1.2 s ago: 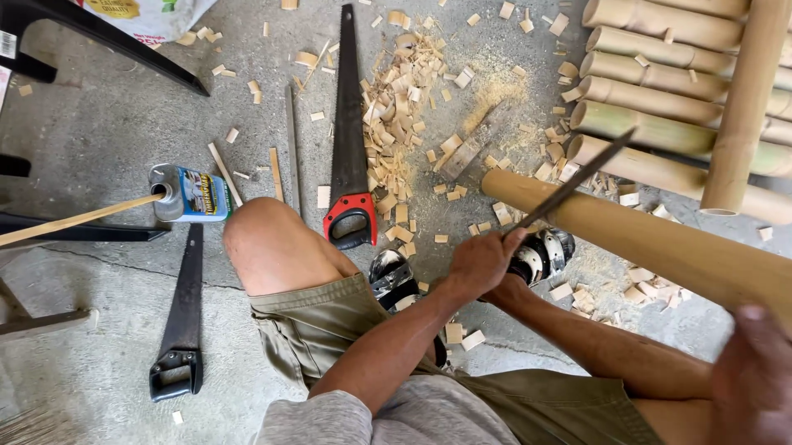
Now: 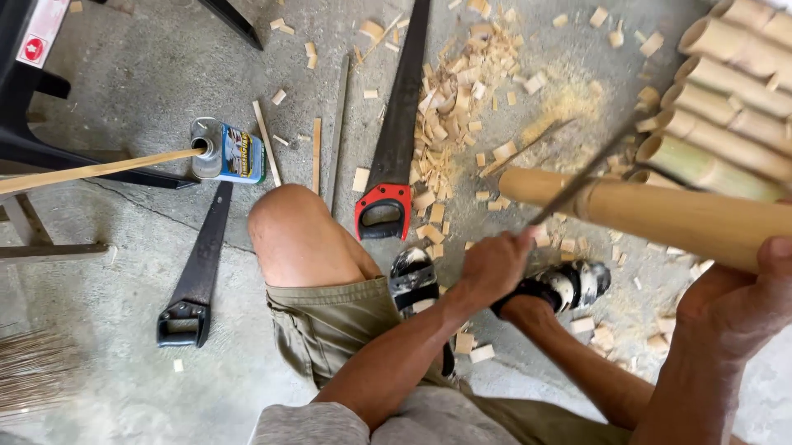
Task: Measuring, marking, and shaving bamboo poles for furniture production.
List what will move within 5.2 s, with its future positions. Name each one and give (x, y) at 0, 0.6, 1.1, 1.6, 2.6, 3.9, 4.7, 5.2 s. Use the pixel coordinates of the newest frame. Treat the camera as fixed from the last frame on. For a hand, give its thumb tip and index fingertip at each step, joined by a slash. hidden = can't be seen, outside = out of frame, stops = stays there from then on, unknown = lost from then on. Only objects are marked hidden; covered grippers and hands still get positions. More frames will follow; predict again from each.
shaved bamboo pole: (662, 215) (665, 225) (667, 217) (661, 211) (665, 202) (651, 218) (717, 227) outside
machete: (572, 188) (562, 185) (516, 175) (609, 173) (603, 168) (540, 174) (469, 164) (548, 161)
left hand: (534, 237)/(519, 243) (535, 231)/(520, 258) (499, 215)/(492, 239) (546, 232)/(531, 257) (539, 230)/(526, 252) (527, 228)/(521, 258) (483, 202)/(472, 236) (504, 233)/(516, 273)
right hand: (769, 250)/(776, 221) (773, 250)/(783, 216) (767, 248)/(777, 216) (767, 240)/(771, 213) (771, 235)/(774, 210) (731, 252)/(784, 212) outside outside

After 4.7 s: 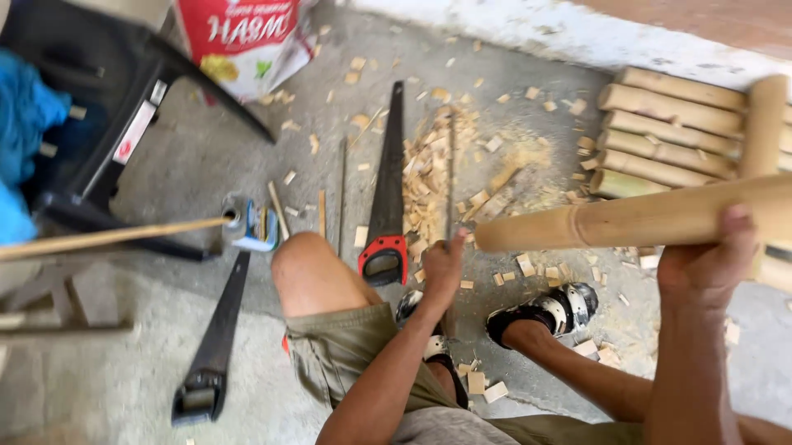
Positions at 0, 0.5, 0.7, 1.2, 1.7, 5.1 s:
shaved bamboo pole: (643, 219) (758, 221) outside outside outside hidden
machete: (450, 204) (502, 181) (538, 186) (560, 159) (546, 150) (285, 193)
left hand: (466, 232)/(464, 265) (471, 235)/(492, 273) (505, 255)/(515, 279) (574, 293)/(555, 266) (577, 284)/(551, 248) (341, 203)/(344, 188)
right hand: (720, 217)/(726, 196) outside outside outside (656, 241)/(646, 186) unknown

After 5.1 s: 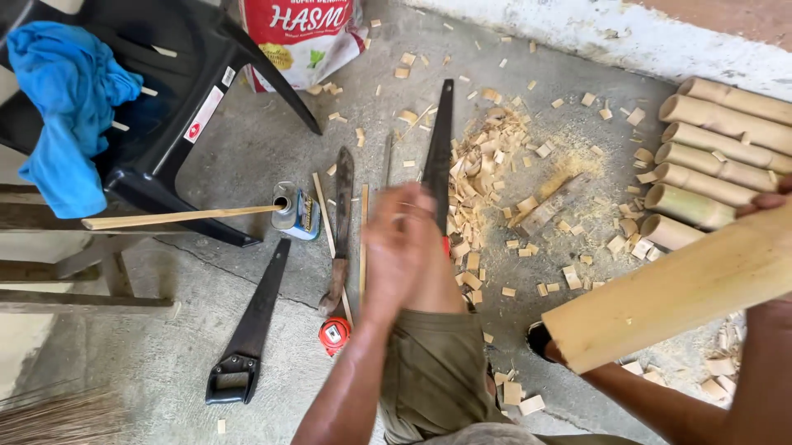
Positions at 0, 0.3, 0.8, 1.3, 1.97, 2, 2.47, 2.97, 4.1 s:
shaved bamboo pole: hidden (700, 255) (643, 230) (634, 242) (545, 170) (540, 169) (537, 177) (541, 177) (580, 169)
weathered wooden block: (548, 208) (548, 208) (548, 208) (578, 144) (550, 133) (550, 133) (549, 140) (544, 158) (579, 172)
left hand: (421, 213)/(422, 198) (566, 254)/(542, 254) (518, 232)/(504, 211) (541, 170)/(553, 135) (527, 221)/(504, 212) (531, 221)/(509, 215) (541, 219)/(513, 216) (539, 218)/(510, 209) (372, 275)/(365, 275)

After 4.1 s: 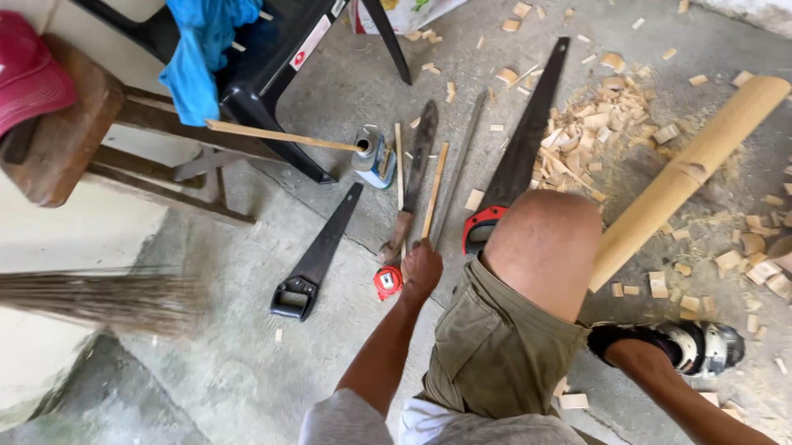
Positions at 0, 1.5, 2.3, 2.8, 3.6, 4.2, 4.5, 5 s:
shaved bamboo pole: (683, 176) (683, 176) (656, 197) (714, 176) (750, 174) (658, 198) (646, 202) (661, 186)
long metal straightedge: (459, 171) (460, 186) (455, 57) (601, 101) (629, 103) (680, 127) (698, 144) (669, 171)
yellow pencil: hidden hidden (406, 214) (493, 269) (510, 285) (582, 277) (614, 264) (600, 273)
left hand: (430, 251)/(424, 250) (428, 275)/(422, 271) (413, 209)/(402, 209) (511, 261)/(503, 253) (523, 286)/(518, 268) (588, 266)/(574, 254) (612, 258)/(596, 259) (595, 277)/(582, 268)

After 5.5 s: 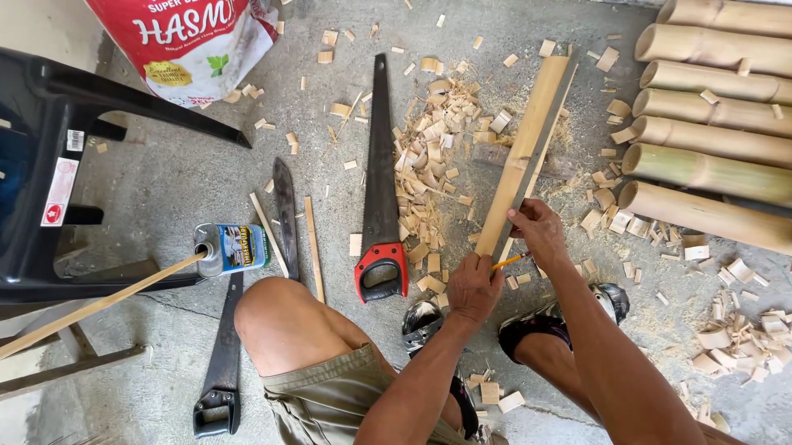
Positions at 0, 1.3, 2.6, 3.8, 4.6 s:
long metal straightedge: (536, 155) (531, 163) (536, 175) (535, 173) (538, 187)
yellow pencil: (507, 262) (494, 258) (522, 170) (555, 74) (500, 232)
left hand: (499, 269)/(489, 268) (496, 262)/(484, 261) (531, 167)/(531, 159) (568, 68)/(574, 70) (511, 229)/(511, 229)
right hand: (511, 211)/(512, 205) (512, 212)/(527, 194) (521, 212)/(537, 188) (519, 217)/(534, 191) (523, 228)/(538, 202)

